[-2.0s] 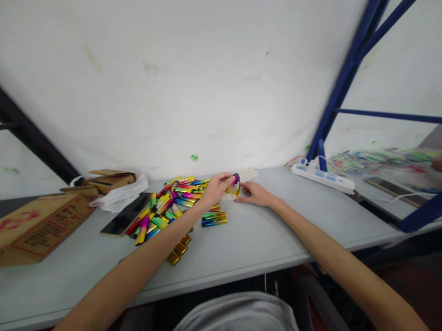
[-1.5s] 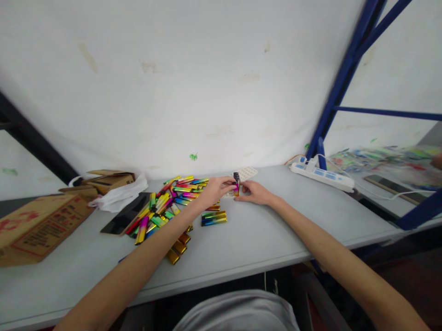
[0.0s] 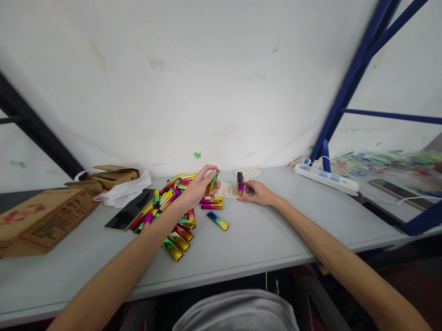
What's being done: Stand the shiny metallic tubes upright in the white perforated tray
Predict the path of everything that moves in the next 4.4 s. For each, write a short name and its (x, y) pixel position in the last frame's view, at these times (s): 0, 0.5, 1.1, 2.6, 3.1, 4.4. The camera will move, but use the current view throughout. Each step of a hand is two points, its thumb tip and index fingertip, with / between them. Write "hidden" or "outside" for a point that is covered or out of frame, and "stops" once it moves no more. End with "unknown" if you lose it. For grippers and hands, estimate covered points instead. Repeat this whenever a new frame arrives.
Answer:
green and gold metallic tube: (212, 183) (216, 189) (220, 183) (233, 182) stops
blue and gold metallic tube: (218, 221) (218, 221) (218, 221) (218, 221) (218, 221) (210, 190)
left hand: (218, 172)/(218, 173) (221, 180)/(218, 191) (226, 177)/(227, 180) (224, 190)/(226, 183) (214, 223)/(218, 220) (219, 187)/(213, 197)

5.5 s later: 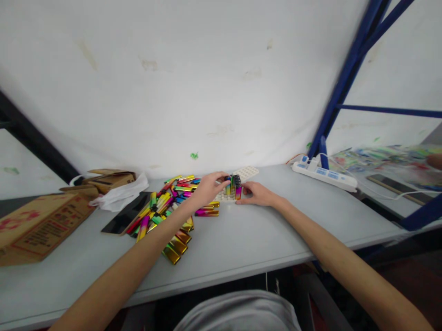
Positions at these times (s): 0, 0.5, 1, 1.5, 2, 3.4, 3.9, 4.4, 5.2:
magenta and gold metallic tube: hidden hidden hidden (199, 191) (210, 184) hidden (206, 193) (220, 183) (231, 185)
left hand: (230, 182)/(230, 182) (233, 183)/(235, 180) (217, 184)/(217, 183) (198, 195)/(201, 197) (206, 176)/(205, 179) unknown

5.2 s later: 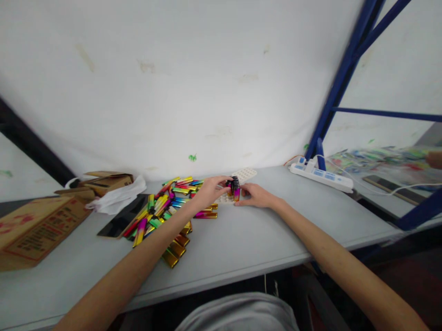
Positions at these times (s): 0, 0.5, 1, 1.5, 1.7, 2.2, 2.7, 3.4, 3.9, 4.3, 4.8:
gold metallic tube: hidden (208, 206) (208, 206) (207, 205) (203, 196) (194, 189) (195, 194) (225, 190) (230, 189) stops
left hand: (231, 188)/(233, 181) (210, 198)/(210, 199) (186, 200)/(186, 200) (203, 207)/(201, 204) (202, 195)/(201, 192) (196, 178)/(202, 183) (196, 187)/(196, 198) (229, 187)/(229, 186) (233, 191)/(235, 185) (208, 184)/(207, 180) (183, 191)/(185, 189)

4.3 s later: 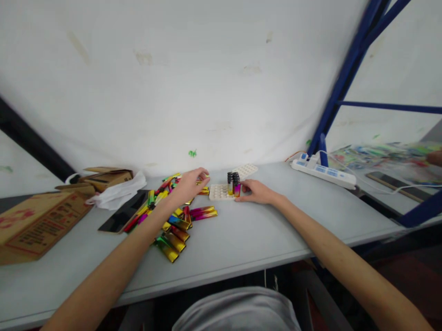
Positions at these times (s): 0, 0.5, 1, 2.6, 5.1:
green and gold metallic tube: hidden (178, 184) (201, 179) (211, 187) (228, 194)
left hand: (208, 180)/(207, 176) (183, 187)/(185, 186) (204, 163)/(207, 170) (219, 180)/(218, 182) unknown

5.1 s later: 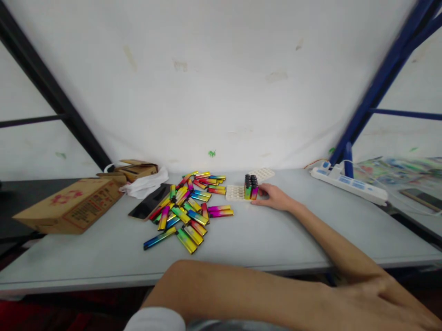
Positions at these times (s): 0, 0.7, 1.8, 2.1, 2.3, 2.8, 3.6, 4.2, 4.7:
green and gold metallic tube: hidden hidden (222, 184) (215, 183) (215, 187) (220, 187) (233, 184) (239, 186) (238, 186)

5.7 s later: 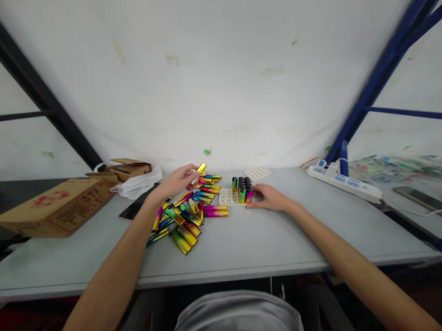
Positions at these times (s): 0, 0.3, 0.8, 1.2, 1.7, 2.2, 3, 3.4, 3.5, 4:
gold metallic tube: (198, 173) (204, 175) (212, 182) (210, 182) (214, 185) (218, 184) (232, 188) stops
left hand: (201, 174)/(201, 174) (218, 175)/(217, 179) (219, 170)/(216, 184) (217, 178)/(209, 188) (220, 181)/(211, 191) (228, 182)/(221, 184) (236, 189)/(239, 186) (236, 190)/(242, 180) (236, 190)/(241, 179) (178, 186)/(177, 187)

